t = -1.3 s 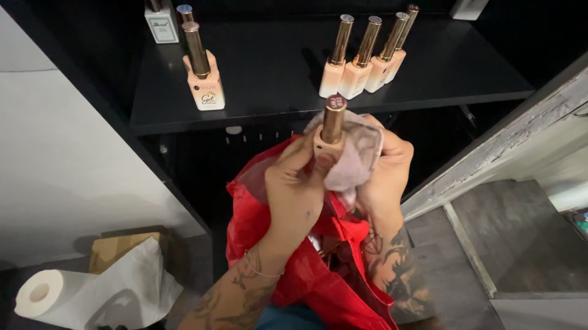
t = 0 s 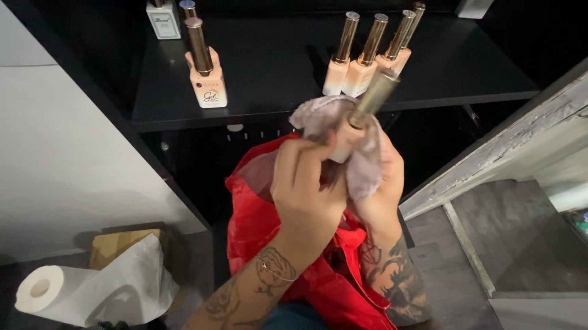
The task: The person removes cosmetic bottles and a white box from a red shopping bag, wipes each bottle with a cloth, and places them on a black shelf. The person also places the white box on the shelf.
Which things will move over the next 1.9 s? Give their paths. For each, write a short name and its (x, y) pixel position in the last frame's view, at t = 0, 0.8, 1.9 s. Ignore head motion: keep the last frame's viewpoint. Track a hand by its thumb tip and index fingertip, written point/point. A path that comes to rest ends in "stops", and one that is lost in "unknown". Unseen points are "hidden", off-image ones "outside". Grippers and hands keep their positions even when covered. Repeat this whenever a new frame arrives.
peach nail polish bottle with gold cap: (359, 120) (357, 134) (354, 140)
pale pink cloth: (358, 154) (362, 180) (375, 178)
left hand: (342, 157)/(333, 142) (349, 147)/(352, 111) (348, 157)/(353, 124)
right hand: (355, 148)/(359, 111) (359, 156)/(355, 118) (350, 160)/(366, 129)

